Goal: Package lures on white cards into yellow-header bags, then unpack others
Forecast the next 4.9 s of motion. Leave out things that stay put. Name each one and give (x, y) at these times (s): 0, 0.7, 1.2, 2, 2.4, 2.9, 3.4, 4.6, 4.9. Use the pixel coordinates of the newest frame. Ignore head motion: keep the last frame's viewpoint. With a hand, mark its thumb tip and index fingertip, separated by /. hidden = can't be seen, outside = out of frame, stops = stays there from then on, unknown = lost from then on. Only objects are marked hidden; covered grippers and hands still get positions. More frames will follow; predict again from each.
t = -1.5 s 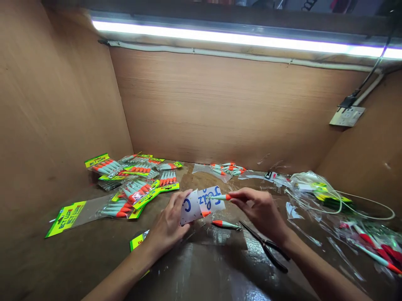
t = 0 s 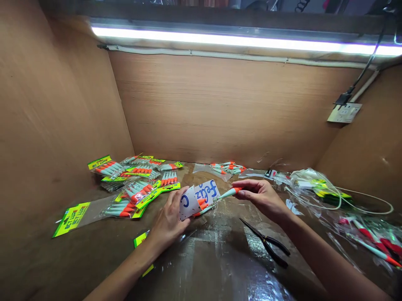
white card sleeve with blue lettering: (199, 199) (203, 205) (189, 191) (202, 202) (205, 215) (206, 209) (204, 209) (206, 211) (204, 216)
orange and white lure: (203, 207) (208, 214) (193, 197) (205, 211) (211, 225) (207, 219) (207, 219) (210, 220) (215, 225)
orange and white lure: (201, 202) (207, 208) (191, 193) (204, 206) (211, 219) (206, 213) (206, 214) (209, 215) (214, 220)
orange and white lure: (230, 193) (206, 202) (189, 189) (202, 200) (210, 213) (206, 208) (205, 209) (208, 210) (214, 215)
orange and white lure: (203, 212) hidden hidden (214, 192) (209, 209) (205, 203) (205, 203) (207, 206) (213, 210)
left hand: (187, 215)/(189, 188) (189, 222)/(196, 194) (179, 206)/(178, 183) (187, 218)/(193, 190) (188, 230)/(202, 201) (184, 226)/(196, 197) (184, 228)/(196, 197) (188, 227)/(200, 198) (192, 232)/(204, 202)
right hand: (238, 193)/(233, 184) (228, 199)/(219, 192) (200, 216)/(195, 216) (223, 191)/(220, 188) (216, 204)/(208, 203) (220, 172)/(224, 171) (215, 171)/(217, 170) (222, 197)/(222, 200) (215, 205)/(210, 201)

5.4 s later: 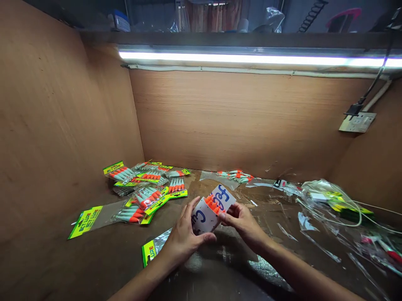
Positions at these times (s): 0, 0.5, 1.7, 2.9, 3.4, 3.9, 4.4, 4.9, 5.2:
white card sleeve with blue lettering: (212, 210) (211, 223) (229, 207) (225, 237) (224, 240) (221, 238) (224, 242) (217, 229) (222, 240)
clear bag with yellow header: (158, 247) (158, 247) (182, 231) (186, 228) (188, 227) (188, 223) (188, 223) (196, 225) (184, 235)
left hand: (211, 232)/(200, 198) (210, 222)/(213, 218) (185, 210)/(186, 214) (217, 247)/(212, 237) (213, 232)/(206, 236) (206, 226)/(202, 237) (216, 239)/(216, 238) (206, 243)/(204, 214) (224, 271)/(225, 216)
right hand: (220, 216)/(217, 210) (217, 224)/(209, 218) (245, 236)/(230, 194) (246, 263)/(222, 216) (243, 267)/(220, 213) (236, 268)/(220, 214) (234, 268)/(214, 228) (232, 251)/(221, 227) (231, 261)/(217, 235)

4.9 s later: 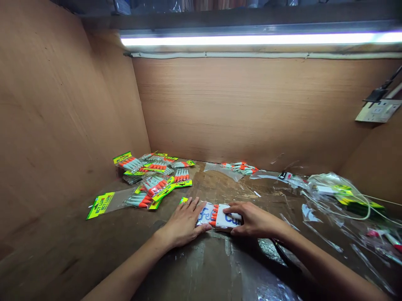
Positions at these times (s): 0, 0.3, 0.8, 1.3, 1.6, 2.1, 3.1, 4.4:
white card sleeve with blue lettering: (220, 216) (225, 225) (217, 177) (232, 177) (237, 168) (231, 215) (258, 180) hidden
clear bag with yellow header: (200, 211) (188, 218) (206, 203) (231, 205) (237, 193) (237, 264) (234, 238) (238, 224)
left hand: (209, 227)/(208, 202) (226, 252)/(228, 204) (225, 194)/(220, 180) (232, 189)/(226, 175) (216, 169)/(222, 148) (211, 190)/(237, 195) (242, 230)/(243, 213) (240, 217)/(241, 219)
right hand: (233, 235)/(223, 214) (233, 243)/(220, 221) (254, 194)/(266, 152) (337, 157)/(376, 109) (326, 168)/(345, 121) (237, 196)/(228, 182) (266, 165)/(270, 158) (246, 184)/(246, 188)

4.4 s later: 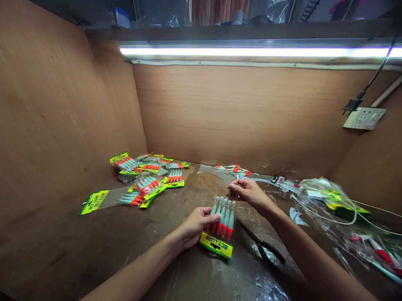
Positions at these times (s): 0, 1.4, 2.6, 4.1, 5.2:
clear bag with yellow header: (220, 224) (224, 255) (219, 230) (209, 244) (159, 167)
left hand: (221, 217)/(224, 219) (219, 217)/(222, 223) (207, 195)/(213, 196) (208, 234)/(210, 212) (200, 231)/(201, 205)
right hand: (230, 185)/(231, 189) (223, 208)/(221, 213) (274, 175)/(269, 172) (218, 216)/(214, 217) (240, 233)/(231, 230)

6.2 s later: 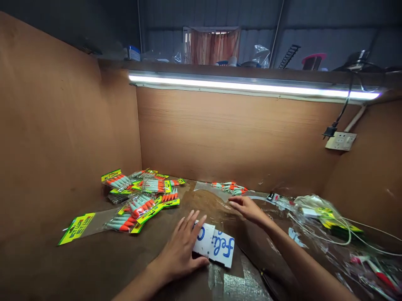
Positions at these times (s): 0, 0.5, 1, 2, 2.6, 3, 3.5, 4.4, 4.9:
white card sleeve with blue lettering: (212, 243) (207, 240) (205, 228) (207, 230) stops
orange and white lure: hidden hidden (225, 195) (210, 232) (210, 233) stops
orange and white lure: hidden hidden hidden hidden (239, 184) (239, 205) (238, 210) (212, 229) (212, 228)
orange and white lure: hidden hidden hidden hidden hidden (244, 211) (244, 232) (244, 231) (239, 213)
left hand: (207, 262)/(207, 219) (201, 260)/(205, 222) (200, 242)/(198, 212) (199, 246)/(200, 211) (199, 250)/(200, 212) (200, 247)/(200, 212) stops
right hand: (231, 203)/(228, 201) (227, 188)/(229, 185) (228, 196)/(226, 202) (225, 195)/(221, 194) (240, 186)/(238, 184) (243, 202)/(244, 205) (244, 210)/(243, 209) (251, 232)/(243, 226) (250, 217)/(245, 215)

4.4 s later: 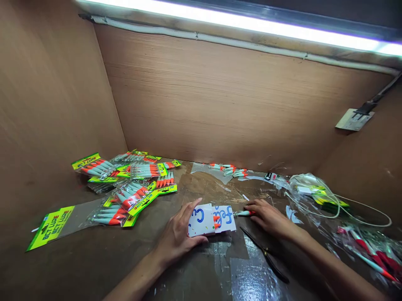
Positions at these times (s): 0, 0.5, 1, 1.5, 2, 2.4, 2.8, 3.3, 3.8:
orange and white lure: (245, 213) (243, 199) (215, 217) (216, 218) (215, 217) (215, 218) (216, 219) (213, 213) (216, 219)
orange and white lure: hidden hidden hidden (240, 173) (226, 197) (215, 212) (214, 210) (213, 206) (216, 213)
orange and white lure: hidden hidden hidden hidden hidden hidden (238, 172) (229, 193) (216, 207)
left hand: (204, 238)/(202, 201) (204, 237)/(202, 201) (203, 238)/(202, 201) (204, 240)/(203, 201) (204, 238)/(201, 200) (203, 238)/(201, 200) (204, 239)/(200, 200) (200, 231)/(199, 197) (203, 236)/(201, 198)
right hand: (253, 216)/(245, 210) (256, 205)/(251, 202) (215, 214)/(214, 214) (245, 177)/(244, 176) (236, 196)/(235, 197) (215, 215)/(216, 214) (243, 173)/(240, 172) (236, 195)/(232, 193) (215, 208)/(216, 207)

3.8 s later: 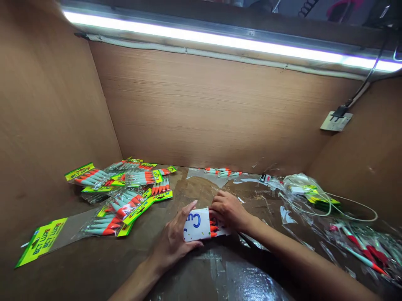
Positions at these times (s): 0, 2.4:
white card sleeve with blue lettering: (203, 224) (209, 231)
left hand: (199, 242)/(196, 204) (188, 217)/(187, 199)

